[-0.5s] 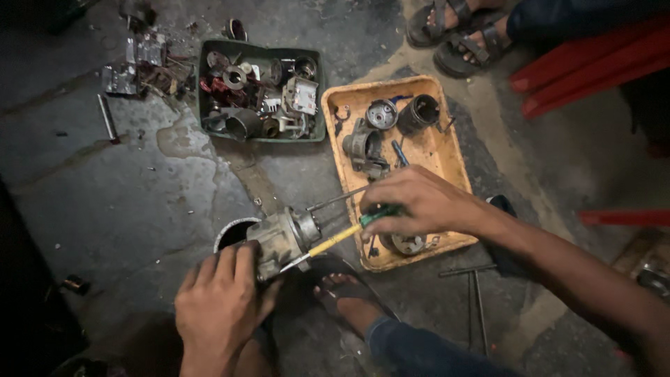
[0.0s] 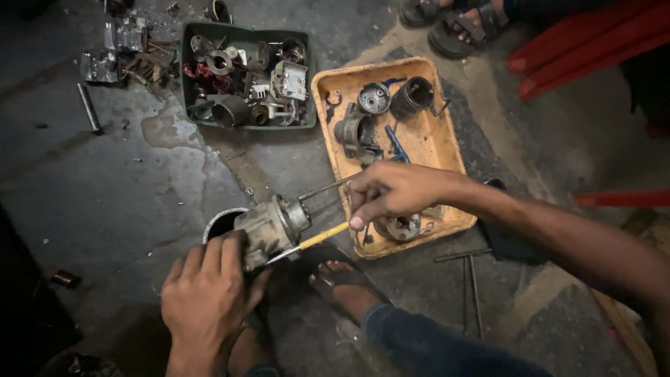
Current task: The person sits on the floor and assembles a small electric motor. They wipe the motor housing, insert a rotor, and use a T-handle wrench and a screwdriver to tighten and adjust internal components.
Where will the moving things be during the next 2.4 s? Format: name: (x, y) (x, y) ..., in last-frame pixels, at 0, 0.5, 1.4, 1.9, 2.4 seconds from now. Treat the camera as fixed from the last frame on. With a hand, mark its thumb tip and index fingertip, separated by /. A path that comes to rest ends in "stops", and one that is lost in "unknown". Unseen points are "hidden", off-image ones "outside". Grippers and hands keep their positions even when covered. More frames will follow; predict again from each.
green and yellow screwdriver: (330, 232) (359, 245) (353, 243) stops
right hand: (356, 227)/(361, 221) (387, 247)/(373, 231) (380, 190)/(384, 180) (387, 186)/(384, 181) (381, 162)/(378, 155)

